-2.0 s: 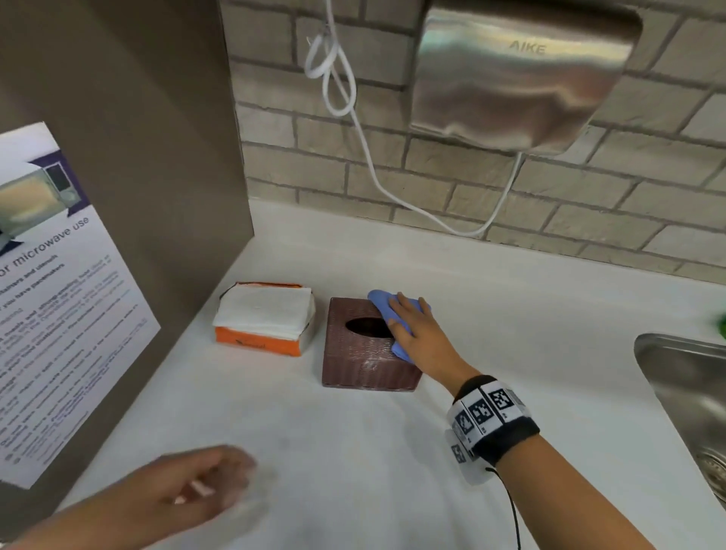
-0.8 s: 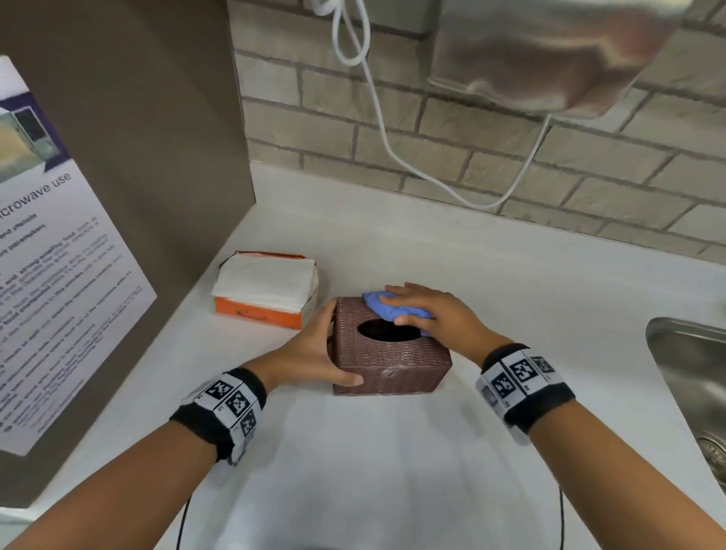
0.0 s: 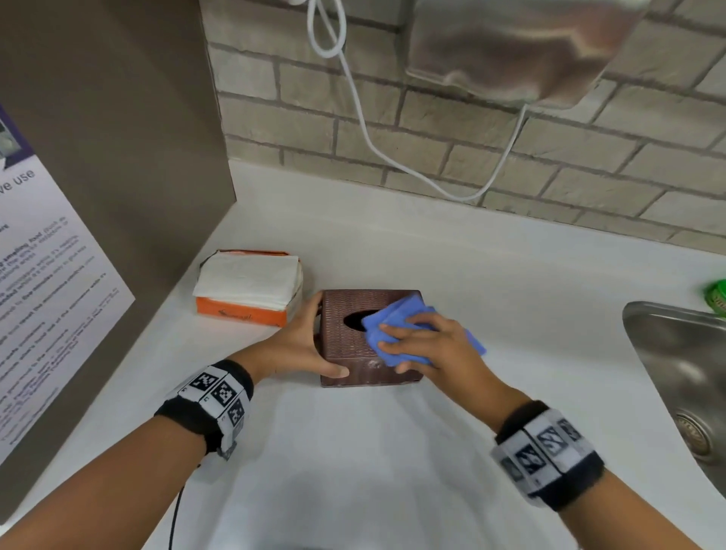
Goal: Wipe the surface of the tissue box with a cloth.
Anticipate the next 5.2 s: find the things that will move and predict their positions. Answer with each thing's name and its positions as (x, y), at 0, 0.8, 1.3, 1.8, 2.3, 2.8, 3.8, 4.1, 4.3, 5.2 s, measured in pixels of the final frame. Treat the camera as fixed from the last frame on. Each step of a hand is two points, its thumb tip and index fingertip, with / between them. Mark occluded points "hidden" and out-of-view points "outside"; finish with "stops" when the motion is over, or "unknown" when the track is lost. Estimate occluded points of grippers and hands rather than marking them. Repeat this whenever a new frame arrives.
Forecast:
blue cloth: (405, 328) (396, 298) (353, 306) (397, 330) (441, 318) (364, 297) (317, 308) (400, 331) (395, 326) (344, 296)
left hand: (347, 373)/(337, 294) (350, 374)/(338, 293) (344, 371)/(347, 316) (347, 371)/(335, 291) (341, 364)/(331, 291) (342, 364)/(332, 290) (341, 371)/(347, 339) (343, 368)/(333, 290) (342, 365)/(332, 290) (343, 365)/(330, 295)
right hand: (399, 365)/(380, 344) (387, 305)/(387, 285) (345, 315)/(334, 299) (395, 347)/(381, 323) (438, 293)/(432, 298) (341, 320)/(328, 300) (308, 317)/(306, 308) (417, 345)/(393, 321) (401, 337)/(387, 311) (338, 301)/(331, 288)

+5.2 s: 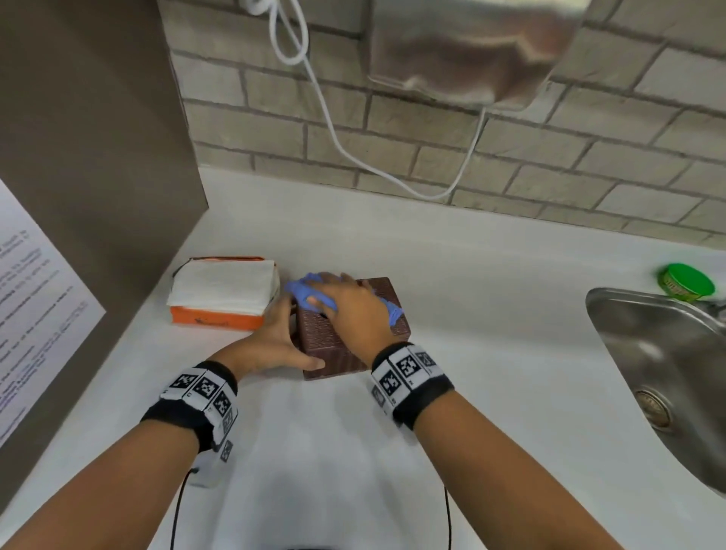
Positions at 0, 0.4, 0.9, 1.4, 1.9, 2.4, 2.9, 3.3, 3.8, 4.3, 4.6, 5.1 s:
brown woven tissue box: (353, 327) (352, 326) (354, 330) (356, 329) (349, 318) (346, 325) (343, 316) (344, 310) (338, 311) (344, 311) (342, 311) (338, 311)
blue cloth: (321, 297) (379, 280) (389, 293) (401, 310) (418, 341) (418, 341) (363, 277) (345, 289) (353, 278) (346, 296) (351, 294) (365, 290)
left hand: (323, 365)/(307, 297) (329, 365)/(308, 290) (324, 368)/(310, 289) (324, 366)/(313, 291) (328, 317)/(303, 270) (325, 366)/(306, 279) (318, 351)/(313, 290) (321, 344)/(315, 291) (322, 347)/(306, 283) (317, 349)/(311, 287) (320, 348)/(309, 293) (319, 346)/(307, 279)
right hand: (315, 303)/(308, 290) (389, 286)/(381, 278) (397, 300)/(392, 306) (410, 314)/(399, 295) (414, 298)/(401, 303) (411, 294)/(398, 305) (368, 281)/(357, 262) (338, 308)/(319, 280) (341, 289)/(334, 269) (349, 317)/(325, 297) (342, 312)/(318, 294) (376, 312)/(353, 288)

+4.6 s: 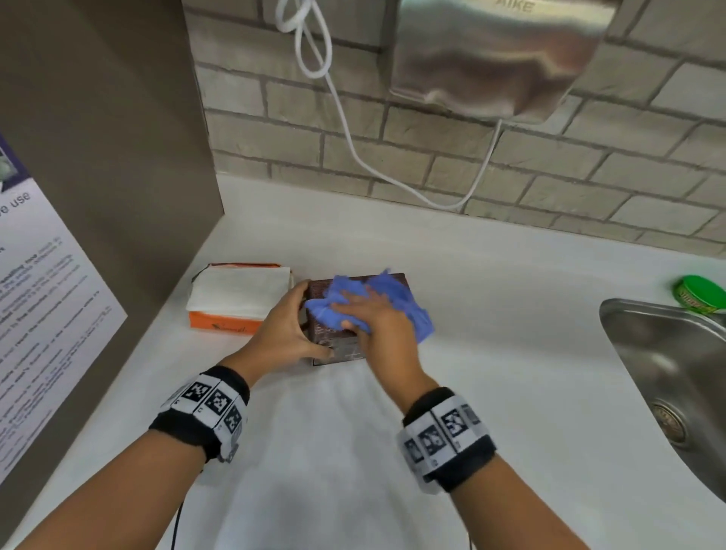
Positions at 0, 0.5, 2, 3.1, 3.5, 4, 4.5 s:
brown woven tissue box: (358, 319) (354, 319) (352, 320) (354, 323) (344, 331) (354, 329) (350, 330)
blue cloth: (369, 303) (382, 298) (440, 329) (428, 343) (349, 296) (374, 300) (348, 270)
left hand: (336, 356)/(326, 300) (335, 353)/(324, 287) (325, 368)/(306, 294) (348, 345)/(329, 267) (336, 343)/(326, 288) (342, 349)/(333, 280) (340, 344)/(327, 278)
right hand: (359, 320)/(336, 302) (392, 321)/(370, 297) (446, 304)/(440, 290) (406, 338)/(419, 283) (352, 318)/(331, 296) (388, 317)/(366, 300) (328, 288)/(316, 269)

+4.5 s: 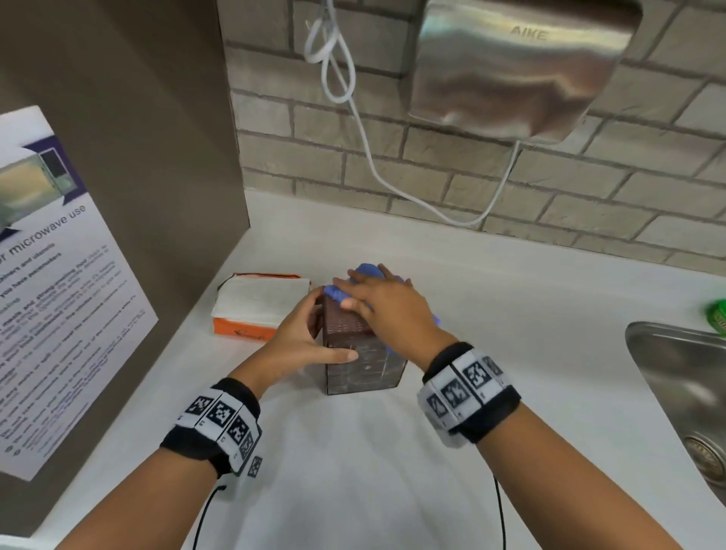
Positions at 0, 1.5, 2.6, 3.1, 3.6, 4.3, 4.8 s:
brown woven tissue box: (365, 341) (354, 318) (363, 349) (365, 347) (370, 346) (370, 349) (364, 329)
blue cloth: (365, 284) (402, 423) (393, 329) (378, 331) (345, 324) (414, 321) (403, 421)
left hand: (355, 355)/(344, 291) (321, 329)/(321, 295) (346, 375)/(326, 305) (348, 376)/(330, 308) (346, 375)/(335, 326) (355, 379)/(335, 307) (329, 372)/(328, 323)
right hand: (345, 300)/(335, 281) (418, 375)/(400, 346) (392, 335)/(378, 315) (399, 366)/(368, 342) (333, 338)/(311, 324) (413, 311)/(407, 302) (417, 384)/(405, 350)

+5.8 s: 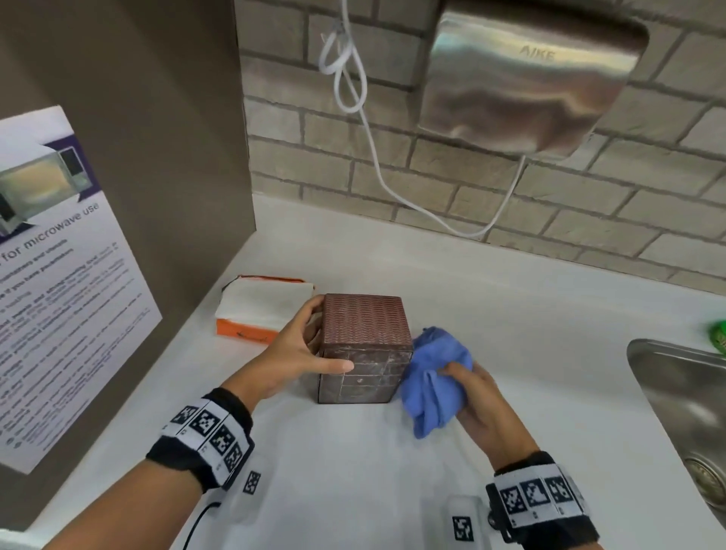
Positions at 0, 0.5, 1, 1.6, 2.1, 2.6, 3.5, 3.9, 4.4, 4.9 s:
brown woven tissue box: (364, 348) (361, 350) (370, 346) (369, 351) (372, 350) (372, 352) (372, 354) (368, 357) (370, 360) (378, 363)
blue cloth: (433, 380) (358, 320) (455, 333) (363, 313) (354, 317) (394, 315) (426, 442) (457, 348) (341, 342) (415, 331)
left hand: (350, 369)/(338, 298) (353, 366)/(351, 315) (357, 366)/(341, 295) (362, 365)/(355, 311) (365, 365)/(366, 323) (370, 368)/(349, 300) (334, 366)/(337, 272) (350, 383)/(339, 307) (343, 369)/(335, 326) (354, 385)/(342, 313)
right hand: (437, 365)/(427, 349) (356, 346)/(326, 329) (469, 298)/(447, 301) (334, 340)/(314, 327) (341, 340)/(327, 340) (381, 324)/(370, 309) (394, 407)/(405, 350) (450, 328)/(454, 308) (299, 364)/(297, 335) (404, 322)/(393, 314)

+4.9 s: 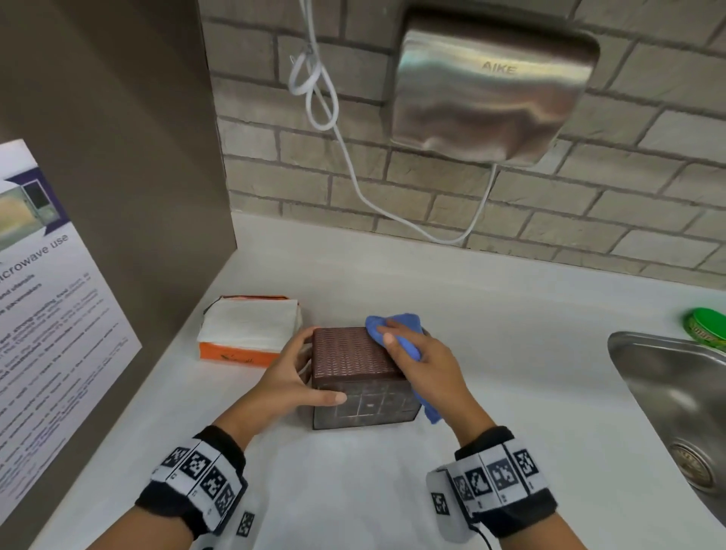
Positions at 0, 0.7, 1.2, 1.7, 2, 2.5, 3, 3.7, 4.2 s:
blue cloth: (400, 342) (422, 408) (414, 404) (405, 348) (372, 386) (344, 368) (341, 369) (374, 347) (340, 380)
left hand: (343, 401)/(326, 329) (328, 377)/(320, 318) (333, 423)/(308, 316) (340, 411)/(329, 323) (340, 416)/(329, 332) (335, 416)/(330, 342) (335, 418)/(321, 339) (336, 414)/(320, 328) (333, 417)/(317, 340)
right hand: (388, 335)/(377, 326) (419, 343)/(396, 348) (409, 348)/(396, 358) (403, 360)/(394, 335) (373, 446)/(352, 406) (335, 386)/(319, 358) (321, 398)/(316, 363) (338, 344)/(337, 333) (324, 416)/(321, 408)

